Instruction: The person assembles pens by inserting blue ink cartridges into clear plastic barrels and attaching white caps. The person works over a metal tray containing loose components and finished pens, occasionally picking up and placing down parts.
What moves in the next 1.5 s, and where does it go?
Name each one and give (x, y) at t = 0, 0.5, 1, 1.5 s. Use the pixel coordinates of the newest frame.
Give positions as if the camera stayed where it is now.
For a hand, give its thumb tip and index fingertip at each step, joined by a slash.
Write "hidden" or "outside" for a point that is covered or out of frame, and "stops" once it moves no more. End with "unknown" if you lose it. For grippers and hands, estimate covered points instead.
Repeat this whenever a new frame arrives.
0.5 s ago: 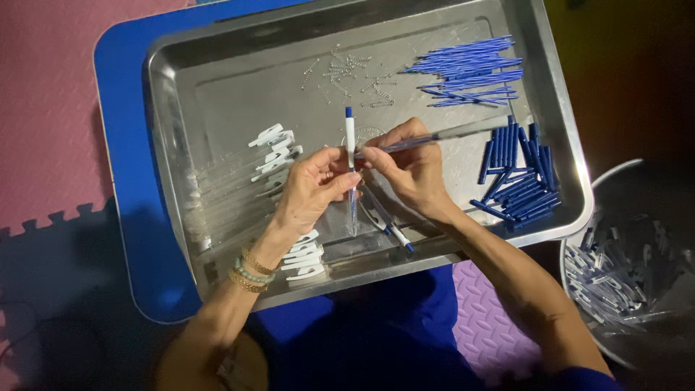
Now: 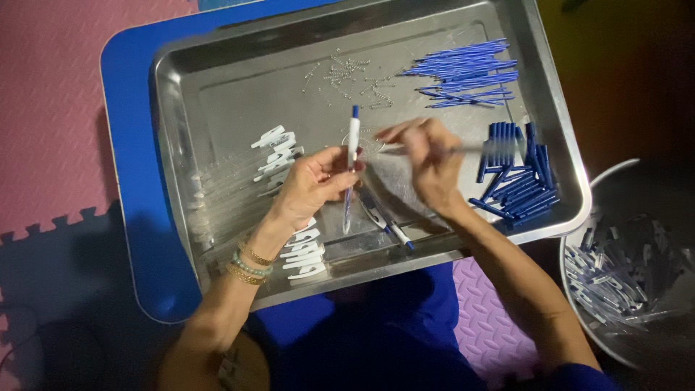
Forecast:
clear pen with white clip and blue button: (351, 168) (362, 194) (358, 204) (358, 205)
clear pen with white clip and blue button: (447, 149) (404, 117) (396, 143) (399, 144)
left hand: (357, 179)/(357, 158) (370, 206)/(373, 165) (368, 210)/(377, 171) (366, 213)/(375, 171)
right hand: (403, 128)/(397, 147) (375, 132)/(377, 150) (373, 152)/(391, 156) (386, 149)/(403, 159)

